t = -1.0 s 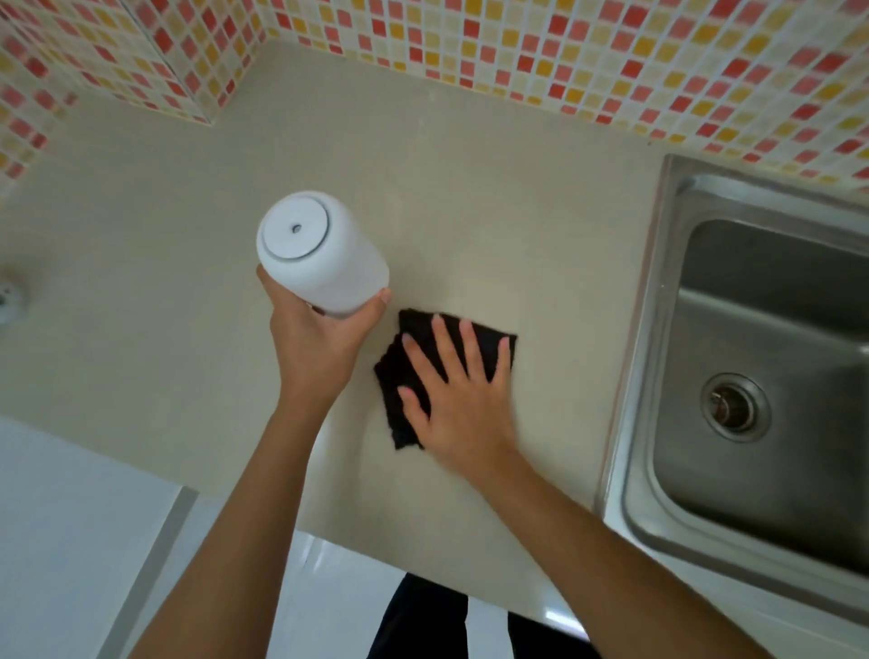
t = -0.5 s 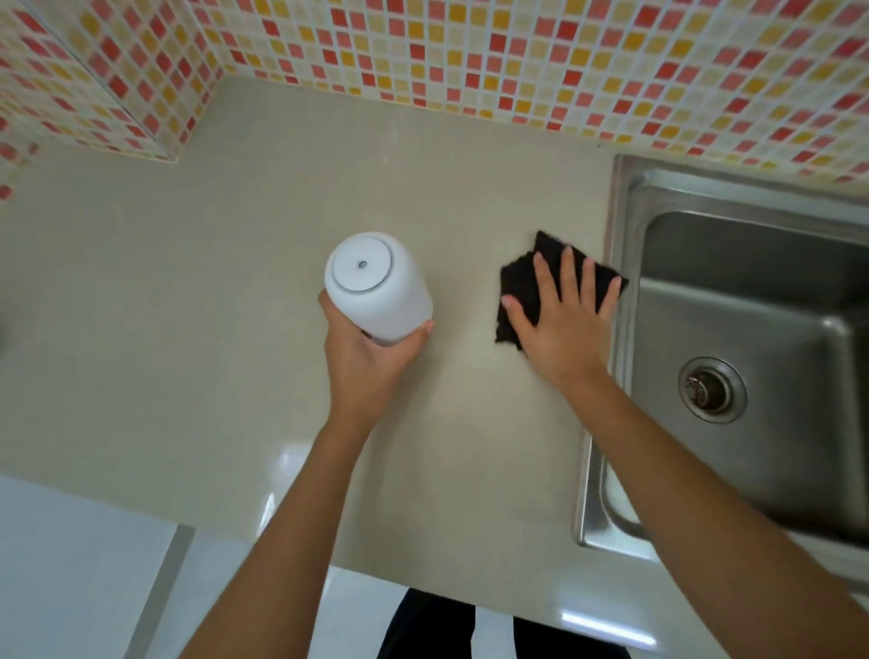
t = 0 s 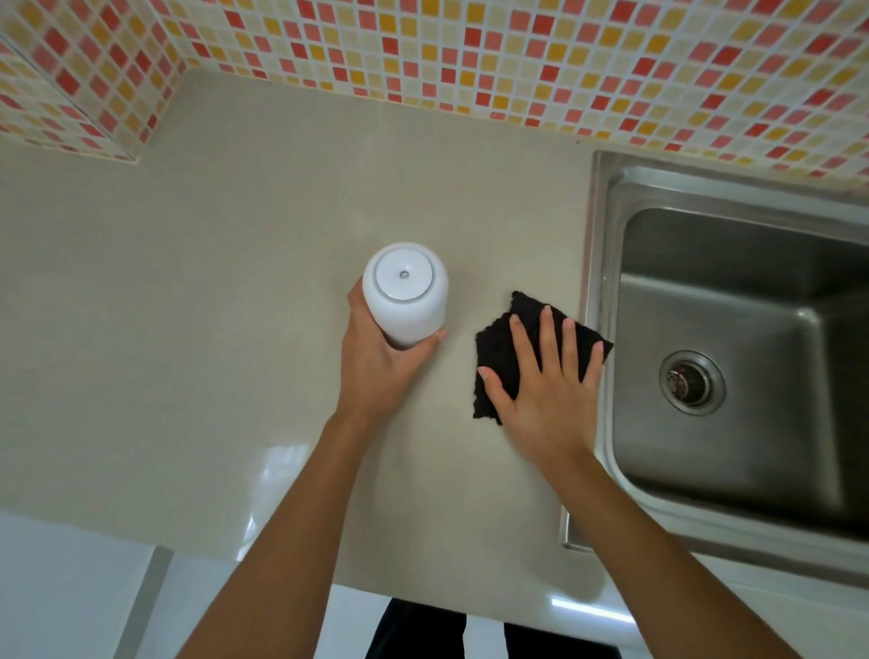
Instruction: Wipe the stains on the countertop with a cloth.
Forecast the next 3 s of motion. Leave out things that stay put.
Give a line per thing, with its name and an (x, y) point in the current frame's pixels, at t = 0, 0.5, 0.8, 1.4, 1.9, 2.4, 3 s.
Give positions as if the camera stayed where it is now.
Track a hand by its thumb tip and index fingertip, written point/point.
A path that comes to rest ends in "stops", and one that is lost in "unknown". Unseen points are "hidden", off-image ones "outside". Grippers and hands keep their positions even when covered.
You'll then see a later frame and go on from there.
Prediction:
black cloth: (535, 353) (529, 376) (552, 388) outside outside outside outside
left hand: (445, 334)/(380, 273) (423, 388)/(402, 354) (540, 349)/(567, 292) outside outside outside outside
right hand: (492, 369)/(523, 322) (569, 354)/(602, 343) (584, 367)/(601, 367) outside outside outside outside

